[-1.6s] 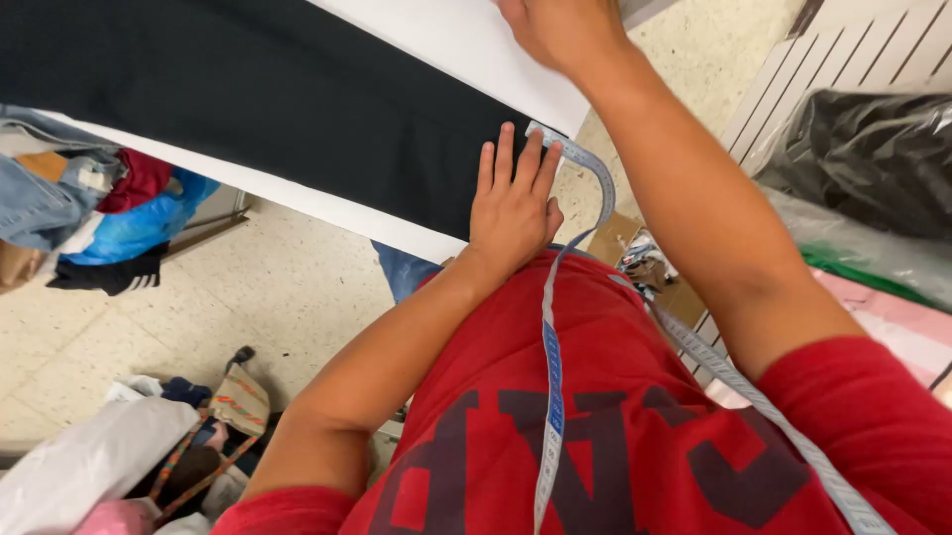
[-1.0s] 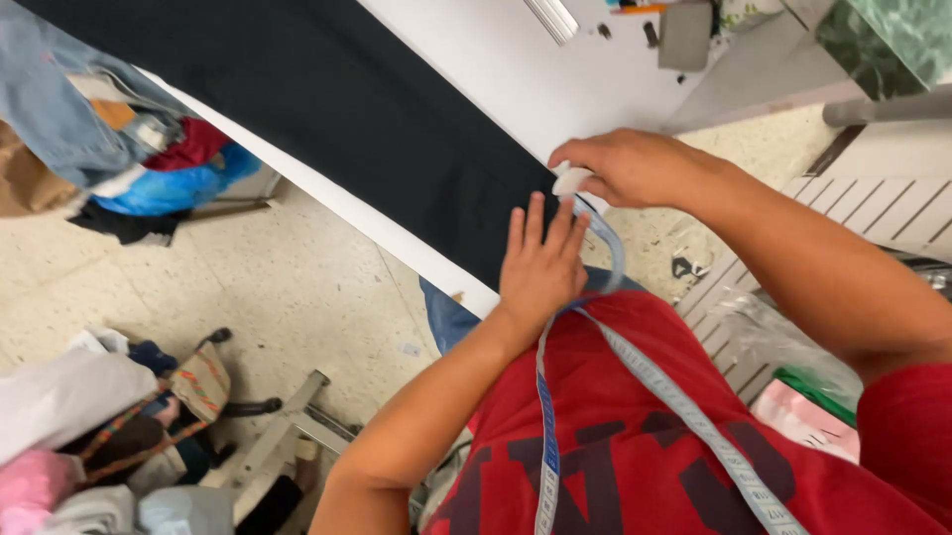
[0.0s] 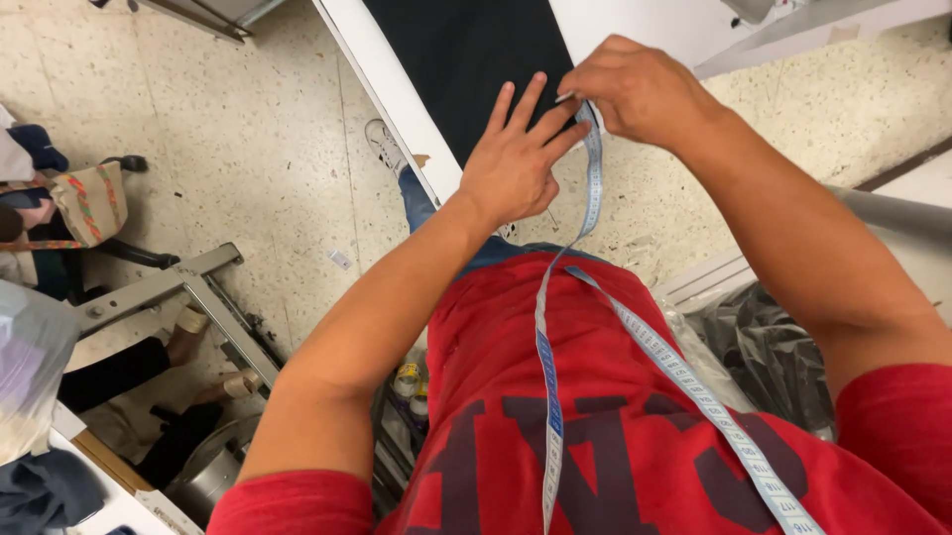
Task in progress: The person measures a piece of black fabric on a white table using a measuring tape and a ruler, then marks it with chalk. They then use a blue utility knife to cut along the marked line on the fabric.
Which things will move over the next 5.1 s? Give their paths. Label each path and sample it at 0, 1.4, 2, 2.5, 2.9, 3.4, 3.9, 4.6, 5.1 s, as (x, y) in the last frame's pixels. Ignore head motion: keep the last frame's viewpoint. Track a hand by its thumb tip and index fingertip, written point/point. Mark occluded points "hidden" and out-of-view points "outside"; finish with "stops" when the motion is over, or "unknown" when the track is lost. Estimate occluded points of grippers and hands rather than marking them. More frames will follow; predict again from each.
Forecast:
white tailor's chalk: (567, 98) hidden hidden hidden (526, 177) (478, 156) (471, 161) (468, 151) hidden
blue and white measuring tape: (541, 320) (518, 342) (518, 351) (520, 353) (522, 352) (520, 361) (513, 365) (503, 366) (181, 99)
left hand: (553, 179)/(589, 122) (470, 206)/(478, 180) (467, 214)/(488, 180) (465, 215)/(492, 182) (471, 212)/(493, 186) (482, 205)/(493, 188) (480, 203)/(492, 186) (478, 210)/(492, 185) (358, 243)/(358, 229)
right hand: (610, 93)/(568, 89) (495, 205)/(493, 228) (492, 201)/(487, 223) (495, 205)/(493, 222) (524, 184)/(507, 169) (492, 150)/(466, 149) (483, 153)/(457, 159) (482, 148)/(453, 138) (627, 151)/(622, 155)

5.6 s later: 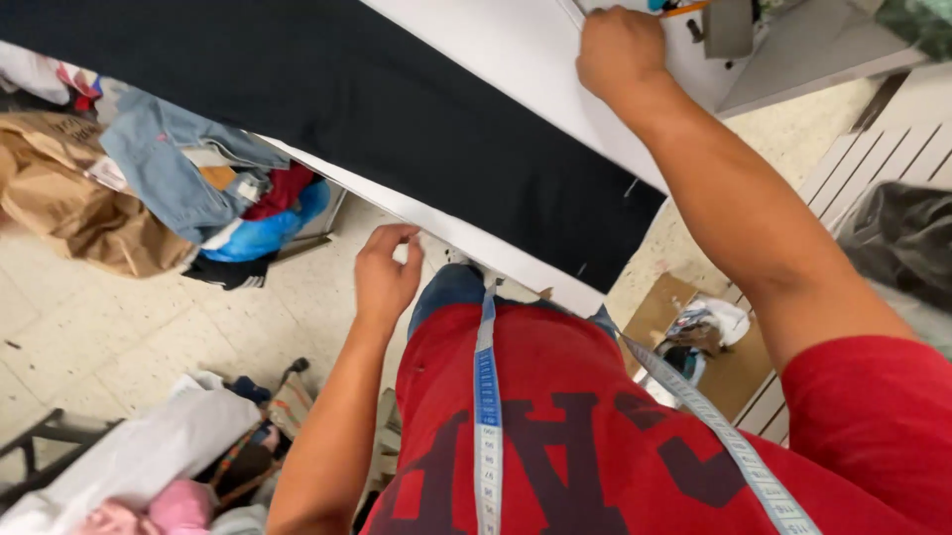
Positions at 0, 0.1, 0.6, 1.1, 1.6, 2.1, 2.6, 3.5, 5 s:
metal ruler: (574, 12) (582, 50) (594, 210) (601, 217) (602, 213) (607, 208) (608, 204) (607, 203) (599, 203)
left hand: (413, 241)/(418, 231) (435, 222)/(444, 210) (589, 238)/(620, 189) (587, 239)/(619, 181) (589, 244)/(623, 183) (591, 248)/(622, 181) (589, 248)/(622, 181) (588, 247)/(621, 182) (580, 253)/(617, 175)
right hand: (590, 46)/(604, 45) (601, 94)/(622, 86) (543, 304)/(584, 252) (531, 306)/(567, 262) (542, 307)/(558, 283) (545, 300)/(556, 283) (542, 299)/(553, 286) (538, 299)/(552, 287) (630, 204)/(652, 185)

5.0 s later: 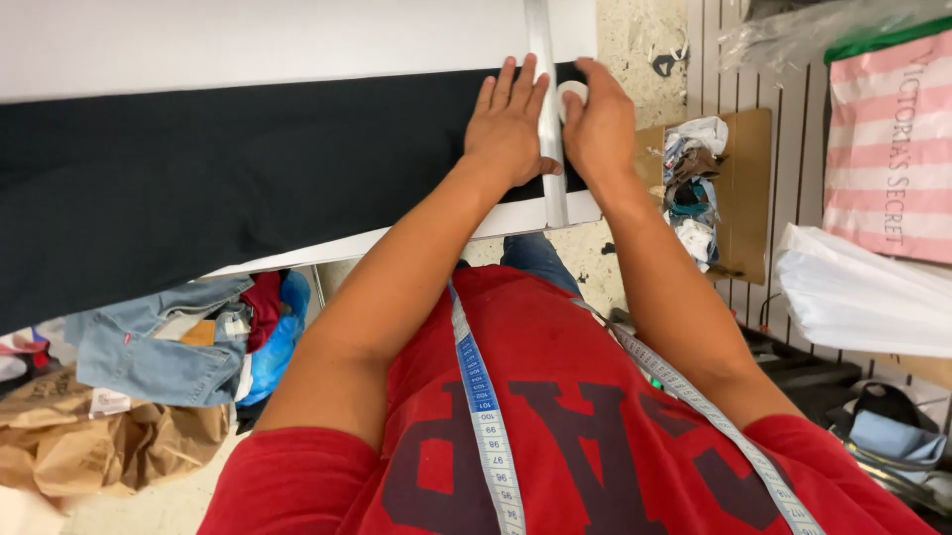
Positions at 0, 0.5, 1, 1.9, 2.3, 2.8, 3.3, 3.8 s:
black trousers: (201, 181) (201, 181) (201, 181) (201, 181) (201, 181) (185, 196) (189, 188) (202, 180)
white tailor's chalk: (571, 95) (566, 54) (580, 203) (572, 151) (605, 230) hidden hidden hidden
right hand: (574, 92)/(581, 60) (571, 57)/(568, 32) (583, 207)/(578, 184) (579, 157)/(577, 139) (612, 214)/(612, 210) (575, 187)/(577, 188) (564, 124)/(551, 127) (565, 150)/(559, 116)

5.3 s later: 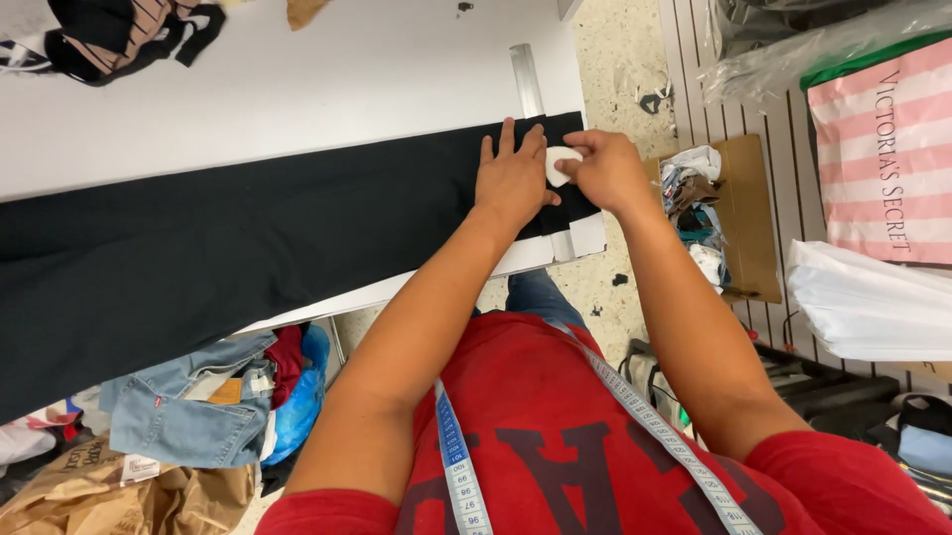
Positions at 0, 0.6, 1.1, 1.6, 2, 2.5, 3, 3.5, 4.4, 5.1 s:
black trousers: (208, 250) (208, 250) (208, 250) (208, 250) (224, 254) (216, 258) (248, 248) (230, 255) (254, 252) (254, 252)
white tailor's chalk: (561, 165) (566, 153) (567, 161) (608, 232) hidden hidden hidden hidden (562, 135) (561, 143)
left hand: (556, 202)/(540, 142) (555, 202)/(539, 142) (559, 199)/(542, 137) (558, 201)/(541, 139) (558, 202)/(541, 140) (552, 202)/(541, 140) (543, 200)/(540, 141) (569, 202)/(560, 123) (551, 211)/(537, 147) (560, 208)/(543, 142)
right hand: (565, 162)/(571, 140) (572, 145)/(569, 131) (573, 158)/(564, 143) (617, 213)/(613, 212) (560, 188)/(591, 181) (581, 196)/(568, 166) (567, 189)/(552, 168) (571, 188)/(581, 171) (565, 121)/(574, 111) (563, 133)/(564, 130)

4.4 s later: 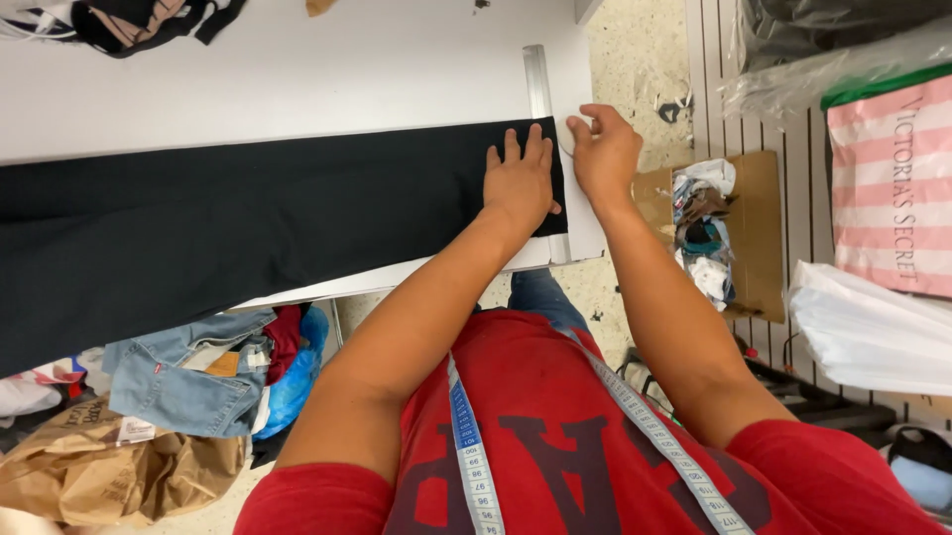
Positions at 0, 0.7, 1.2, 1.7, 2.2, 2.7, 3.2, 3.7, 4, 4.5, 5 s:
white tailor's chalk: (571, 135) (569, 143) (585, 215) (570, 106) (665, 295) (652, 278) (519, 140) (502, 67) (491, 16) stops
metal ruler: (547, 155) (547, 155) (547, 155) (547, 155) (551, 156) (414, 97) (362, 93) stops
left hand: (552, 210)/(544, 145) (562, 208)/(550, 140) (561, 207)/(550, 137) (559, 207)/(547, 139) (572, 192)/(558, 146) (419, 106)/(393, 91) (332, 200)/(299, 171) (289, 221)/(252, 190) (288, 224)/(251, 194) (384, 260)/(355, 223) (418, 313)/(418, 282)
right hand: (573, 120)/(584, 111) (570, 132)/(572, 130) (583, 207)/(587, 204) (570, 95)/(573, 90) (679, 288)/(676, 286) (663, 268)/(662, 266) (525, 151)/(545, 114) (559, 155)/(566, 125) (594, 179)/(608, 169) (628, 194)/(619, 191) (563, 180)/(598, 154)

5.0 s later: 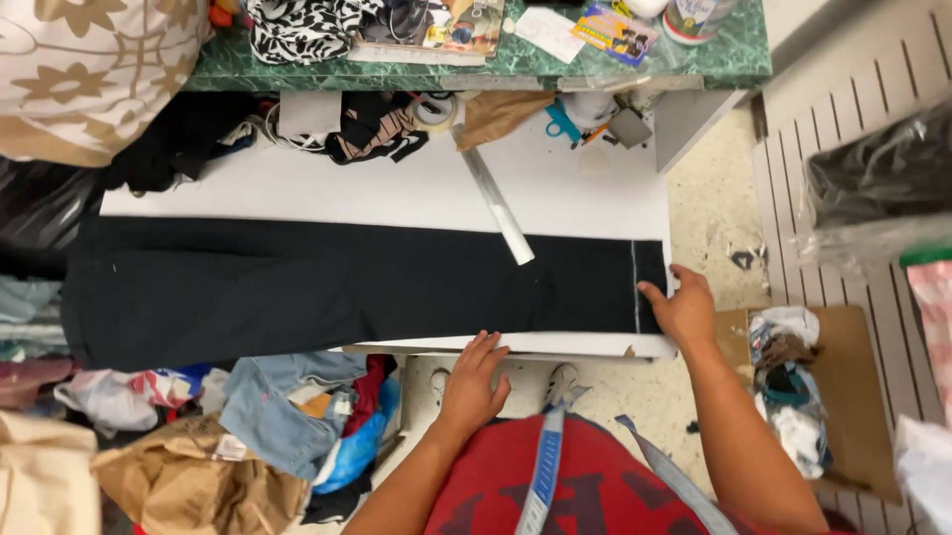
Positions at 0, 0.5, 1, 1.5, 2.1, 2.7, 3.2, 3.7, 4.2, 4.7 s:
black trousers: (342, 288) (342, 288) (342, 288) (342, 288) (342, 288) (342, 288) (342, 288) (342, 288) (342, 288) (319, 281)
left hand: (503, 375)/(508, 348) (322, 376)/(331, 363) (241, 311)/(218, 282) (243, 283)/(224, 258) (237, 288)/(216, 271) (343, 299)/(321, 278) unknown
right hand: (643, 284)/(675, 268) (647, 287)/(677, 286) (659, 305)/(678, 313) (647, 317)/(664, 326) (626, 340)/(651, 327) (653, 333)/(664, 323) (673, 318)/(675, 307) (667, 292)/(664, 279) (658, 289)/(652, 279) (638, 295)/(641, 286)

